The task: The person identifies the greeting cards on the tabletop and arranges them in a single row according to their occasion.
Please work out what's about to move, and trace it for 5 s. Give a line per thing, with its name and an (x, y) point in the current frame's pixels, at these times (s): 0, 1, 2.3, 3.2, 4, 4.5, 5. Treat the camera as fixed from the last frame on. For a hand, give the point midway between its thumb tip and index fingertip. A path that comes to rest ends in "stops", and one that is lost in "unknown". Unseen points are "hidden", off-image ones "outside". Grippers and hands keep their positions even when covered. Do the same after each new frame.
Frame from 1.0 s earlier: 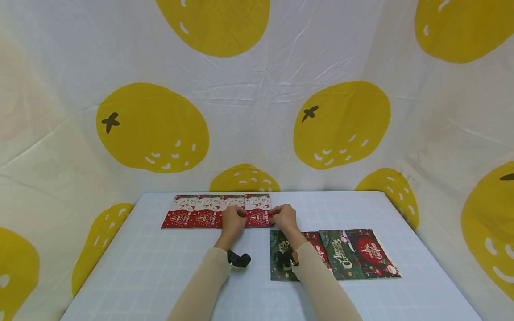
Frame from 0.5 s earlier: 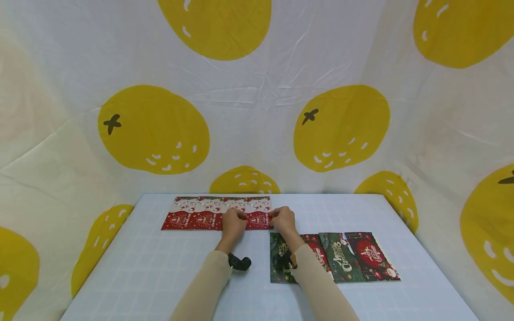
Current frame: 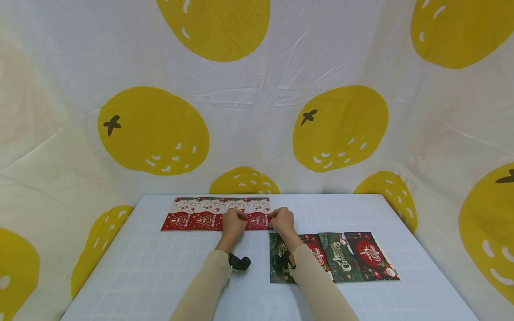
left hand: (245, 220) (246, 221) (246, 223) (248, 222) (267, 228) (274, 235) (274, 238)
right hand: (268, 222) (268, 223) (267, 224) (271, 220) (285, 223) (290, 232) (290, 235)

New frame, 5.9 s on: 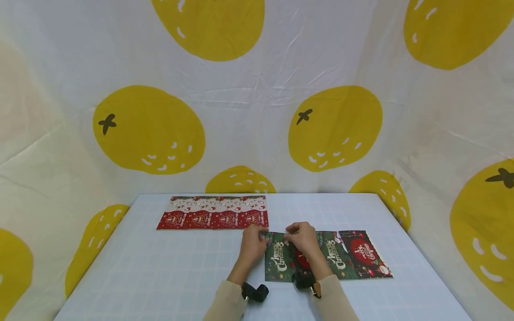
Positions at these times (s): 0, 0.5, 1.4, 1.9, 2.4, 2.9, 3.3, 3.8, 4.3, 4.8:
green Merry Christmas card: (280, 255) (281, 257) (273, 256) (274, 253) (273, 252) (272, 252) (276, 248) (283, 236) (287, 233) (281, 224)
left hand: (268, 238) (268, 238) (260, 237) (258, 237) (258, 234) (258, 233) (260, 231) (267, 239) (269, 242) (264, 238)
right hand: (285, 236) (285, 236) (286, 235) (285, 232) (283, 231) (284, 231) (287, 227) (300, 219) (306, 218) (298, 219)

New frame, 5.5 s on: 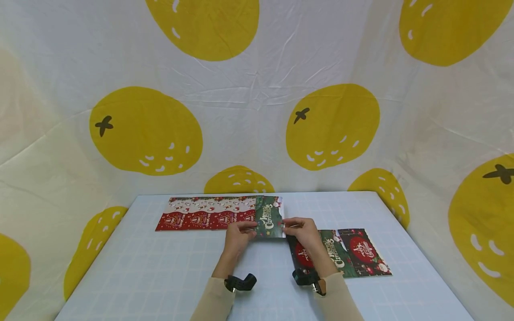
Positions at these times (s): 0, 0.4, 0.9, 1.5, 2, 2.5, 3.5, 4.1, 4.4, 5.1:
green Merry Christmas card: (269, 217) (268, 216) (268, 217) (272, 217) (278, 211) stops
left hand: (255, 231) (254, 231) (255, 231) (258, 231) (265, 224) (266, 219) (267, 223) stops
right hand: (283, 228) (281, 230) (282, 231) (287, 229) (293, 222) (292, 218) (291, 222) stops

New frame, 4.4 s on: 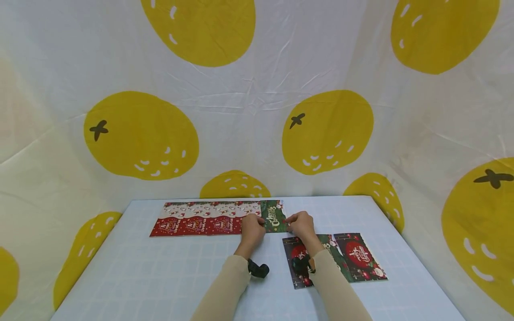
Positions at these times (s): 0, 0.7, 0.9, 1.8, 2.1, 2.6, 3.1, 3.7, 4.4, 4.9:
left hand: (263, 227) (263, 228) (263, 228) (263, 229) (263, 229) (265, 229) (271, 227) (284, 228) (302, 235) (310, 241)
right hand: (287, 227) (287, 227) (287, 227) (286, 227) (285, 226) (286, 226) (289, 225) (298, 223) (319, 224) (334, 230)

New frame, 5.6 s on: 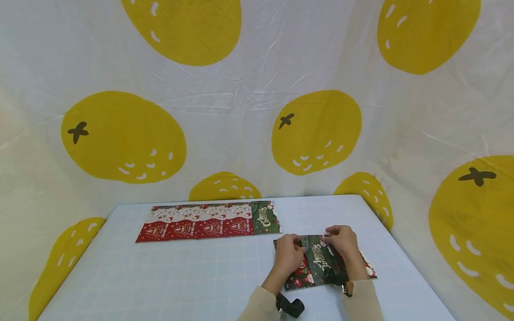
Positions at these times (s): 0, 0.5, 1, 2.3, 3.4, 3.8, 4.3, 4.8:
green Merry Christmas card: (321, 259) (321, 258) (321, 257) (314, 254) (311, 250) (314, 243) (318, 235) (317, 234)
left hand: (304, 246) (306, 247) (306, 248) (298, 242) (295, 239) (298, 239) (304, 244) (304, 245)
right hand: (327, 237) (327, 240) (326, 240) (326, 233) (320, 232) (325, 228) (334, 223) (334, 223)

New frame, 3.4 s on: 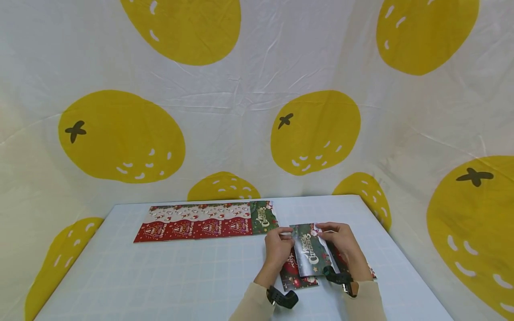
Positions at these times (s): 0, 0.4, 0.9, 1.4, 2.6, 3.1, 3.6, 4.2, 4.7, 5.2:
green Merry Christmas card: (311, 250) (313, 243) (318, 235) (317, 234) (297, 220) (295, 220) (295, 221) (293, 221) (290, 217) (289, 215)
left hand: (294, 239) (297, 239) (302, 244) (303, 245) (286, 233) (286, 233) (285, 233) (283, 232) (280, 226) (278, 223)
right hand: (319, 232) (324, 228) (333, 223) (332, 223) (313, 230) (312, 232) (311, 232) (310, 231) (305, 227) (305, 223)

